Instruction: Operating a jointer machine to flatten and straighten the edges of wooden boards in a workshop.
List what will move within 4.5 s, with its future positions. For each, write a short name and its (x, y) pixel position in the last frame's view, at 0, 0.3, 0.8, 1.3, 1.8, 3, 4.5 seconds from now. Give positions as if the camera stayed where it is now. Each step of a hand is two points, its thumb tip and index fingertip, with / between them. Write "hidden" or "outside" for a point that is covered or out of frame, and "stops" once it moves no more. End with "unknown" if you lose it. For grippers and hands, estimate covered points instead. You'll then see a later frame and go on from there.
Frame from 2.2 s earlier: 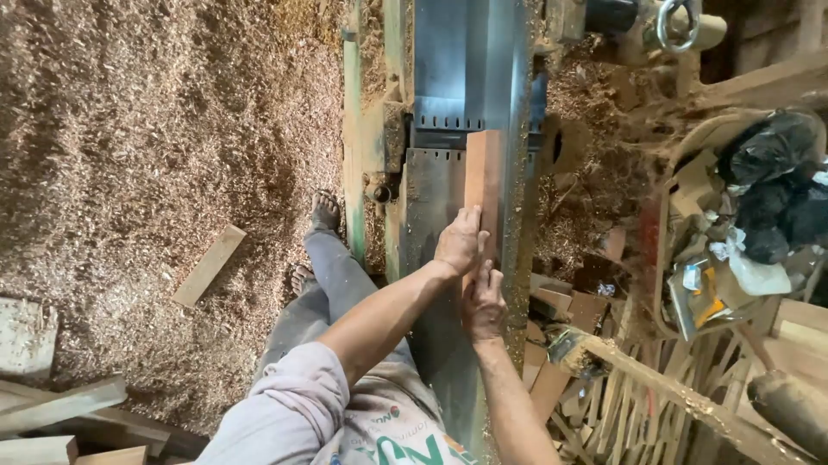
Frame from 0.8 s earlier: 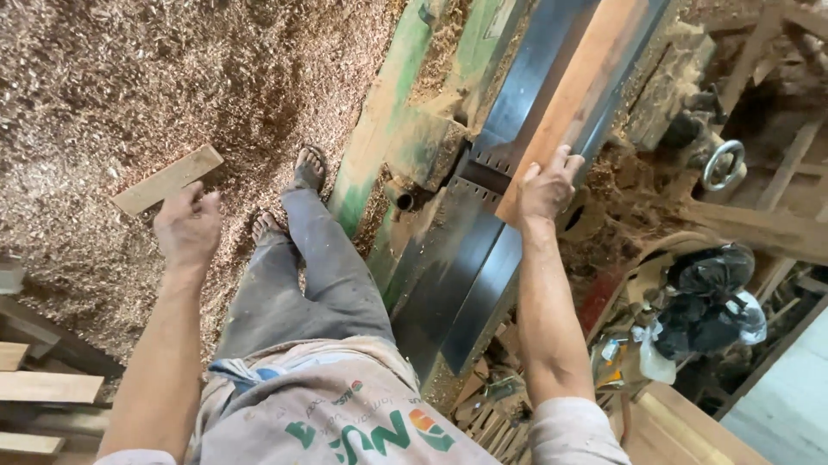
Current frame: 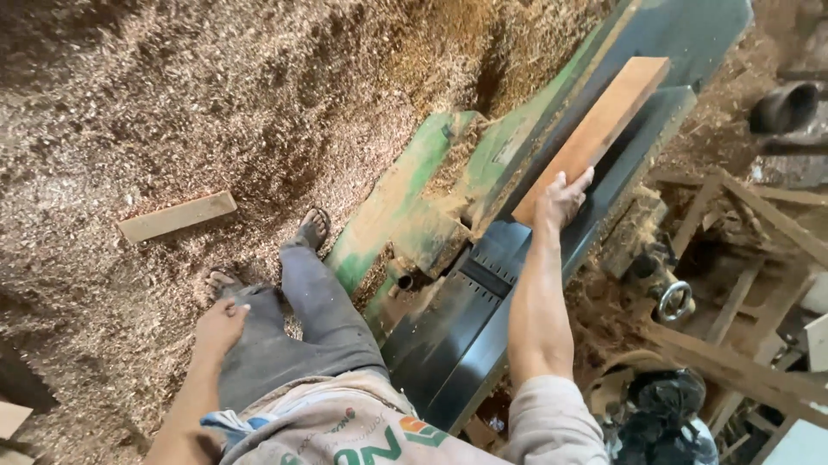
reddish planed wooden board: (591, 139) (446, 123) (219, 237) (207, 308) (146, 300) (135, 284) outside
left hand: (251, 306)/(237, 301) (241, 275)/(232, 270) (149, 291)/(157, 286) (59, 390)/(52, 392) (37, 393)/(28, 395) (34, 388)/(29, 391) outside
right hand: (563, 173)/(594, 168) (449, 178)/(414, 192) (214, 256)/(213, 274) (180, 320)/(211, 319) (113, 319)/(141, 301) (111, 304)/(128, 291) outside

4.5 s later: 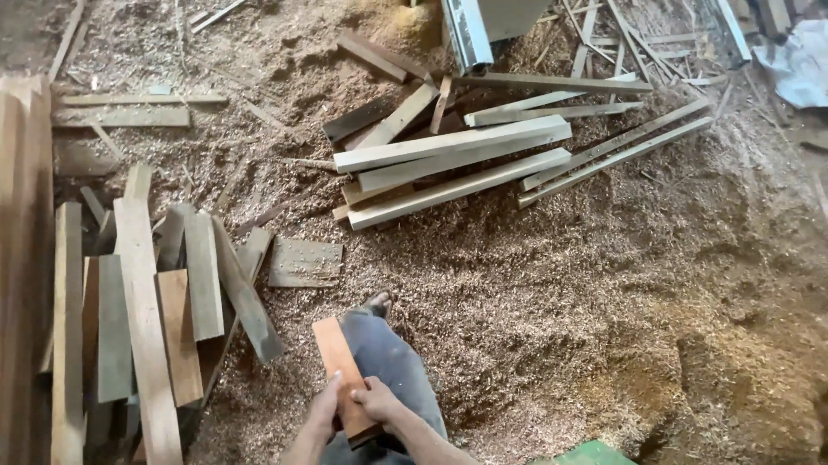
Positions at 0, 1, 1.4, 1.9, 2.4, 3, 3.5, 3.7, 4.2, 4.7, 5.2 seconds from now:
reddish planed wooden board: (344, 380) (348, 95) (352, 44) (360, 74) stops
pale yellowish wooden board: (399, 120) (399, 120) (399, 120) (402, 124) (423, 152) (441, 202) (462, 203) stops
reddish-brown wooden board: hidden hidden (388, 22) (388, 22) (388, 22) (388, 22) (400, 82) (393, 77) (425, 144) (443, 181) (443, 181)
dark reddish-brown wooden board: hidden hidden hidden (393, 86) (393, 86) (393, 86) (393, 86) (393, 86) (393, 86) (396, 81) (393, 59)
left hand: (341, 374)/(351, 388) (320, 104)/(315, 110) (277, 72)/(271, 89) (300, 68)/(299, 78) (315, 87)/(312, 96) (321, 96)/(320, 102) (320, 88)/(317, 95) (322, 90)/(318, 98) (323, 91)/(318, 102) (321, 84)/(318, 92) (323, 86)/(319, 94)
right hand: (352, 394)/(353, 391) (347, 91)/(346, 105) (329, 31)/(331, 45) (357, 95)/(384, 99) (379, 101)/(401, 124) (412, 142)/(429, 147) (391, 123)/(414, 132) (387, 99)/(406, 118) (408, 129)/(422, 141) (374, 100)/(383, 120) (384, 103)/(386, 111)

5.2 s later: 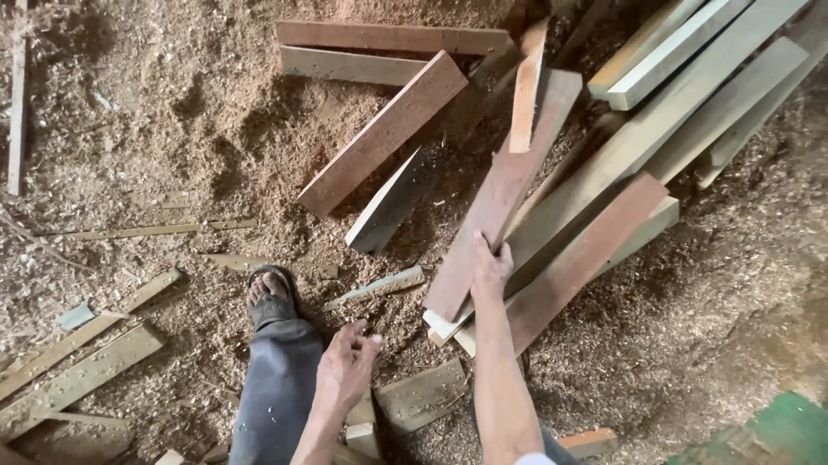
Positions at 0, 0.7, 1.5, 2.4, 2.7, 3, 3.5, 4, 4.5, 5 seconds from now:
short orange-sided wooden board: (585, 443) (585, 443) (585, 443) (585, 443) (585, 443) (585, 443) (585, 443) outside outside outside
dark reddish-brown wooden board: (503, 196) (563, 309) (563, 309) hidden hidden hidden hidden hidden hidden hidden
dark weathered wooden board: (433, 149) (433, 149) (579, 269) (560, 234) stops
left hand: (376, 335)/(363, 321) (355, 338)/(345, 321) (401, 342)/(388, 326) (476, 414)/(462, 412) outside outside outside outside outside outside
right hand: (478, 232)/(484, 237) (386, 194)/(441, 189) (527, 304)/(580, 319) outside outside outside outside outside outside outside

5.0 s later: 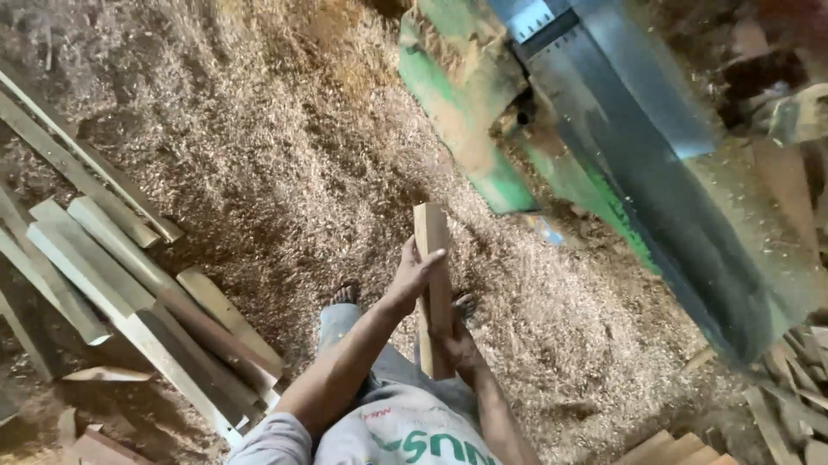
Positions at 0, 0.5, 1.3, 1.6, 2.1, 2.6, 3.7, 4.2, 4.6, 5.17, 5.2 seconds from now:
short orange-sided wooden board: (435, 289) (527, 264) (645, 115) (645, 108) (633, 97) (598, 53) outside (615, 72) (600, 49) outside outside
left hand: (443, 242)/(416, 229) (505, 173)/(490, 176) (493, 154)/(478, 164) (461, 258)/(462, 263) (543, 310)/(534, 319) (561, 331)/(559, 337) (514, 260)/(508, 274) (518, 259)/(501, 273) (530, 278)/(514, 293) (494, 238)/(478, 254) (491, 235)/(474, 251)
right hand: (445, 322)/(441, 306) (573, 281)/(559, 277) (670, 148)/(696, 117) (663, 122)/(669, 100) (643, 102)/(640, 88) (603, 64)/(601, 49) outside (615, 75)/(611, 62) (602, 52)/(599, 38) outside outside

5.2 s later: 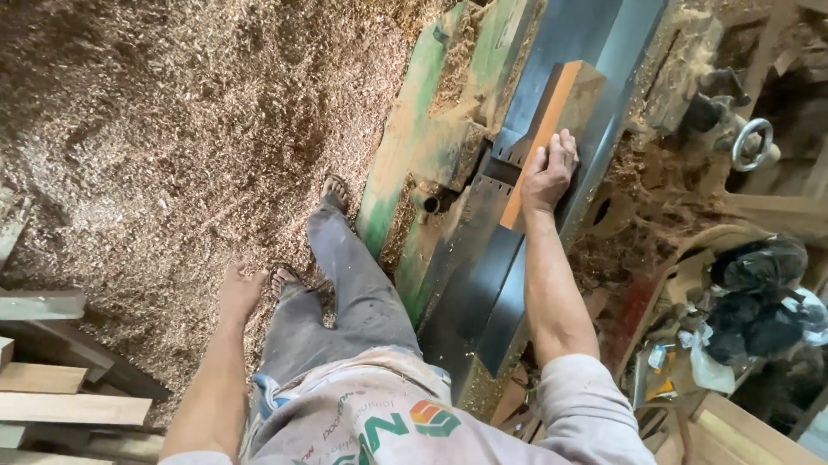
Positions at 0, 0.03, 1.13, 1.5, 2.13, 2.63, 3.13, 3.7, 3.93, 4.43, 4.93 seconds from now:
short orange-sided wooden board: (552, 145) (555, 138) (447, 130) (344, 270) (370, 323) (488, 344) (518, 315) (521, 297) (523, 287) (541, 232) (574, 132)
left hand: (276, 276)/(251, 269) (277, 270)/(251, 263) (322, 187)/(315, 184) (312, 220)/(327, 229) (360, 290)/(364, 288) (511, 323)/(482, 300) (523, 323)/(512, 310) (519, 310)/(512, 293) (523, 296)/(516, 279) (534, 252)/(530, 241) (433, 254)/(432, 243)
right hand: (542, 149)/(554, 136) (544, 142)/(556, 129) (473, 121)/(426, 125) (408, 261)/(391, 272) (416, 406)/(434, 393) (448, 408)/(494, 406) (481, 381)/(510, 387) (502, 333)/(521, 316) (507, 318)/(526, 301) (520, 263)/(545, 246) (559, 164)/(577, 148)

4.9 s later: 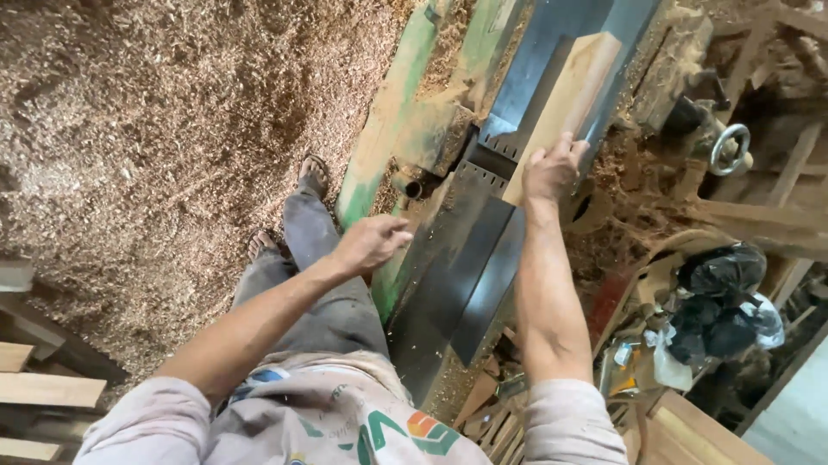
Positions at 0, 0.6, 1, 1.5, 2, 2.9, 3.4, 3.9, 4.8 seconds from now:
short orange-sided wooden board: (561, 119) (564, 112) (505, 240) (503, 246) (533, 172) outside (351, 43) (13, 310) outside
left hand: (409, 235)/(409, 224) (256, 232)/(251, 232) (243, 271)/(240, 275) (231, 279)/(223, 277) (223, 275)/(213, 274) (243, 244)/(233, 248) (195, 275)/(193, 275) (111, 432)/(123, 425) outside
right hand: (544, 151)/(564, 136) (546, 144)/(559, 139) (483, 267)/(506, 253) (482, 269)/(505, 256) (514, 200)/(537, 185) (562, 44)/(600, 17) (391, 106)/(351, 106) (58, 315)/(71, 336) outside

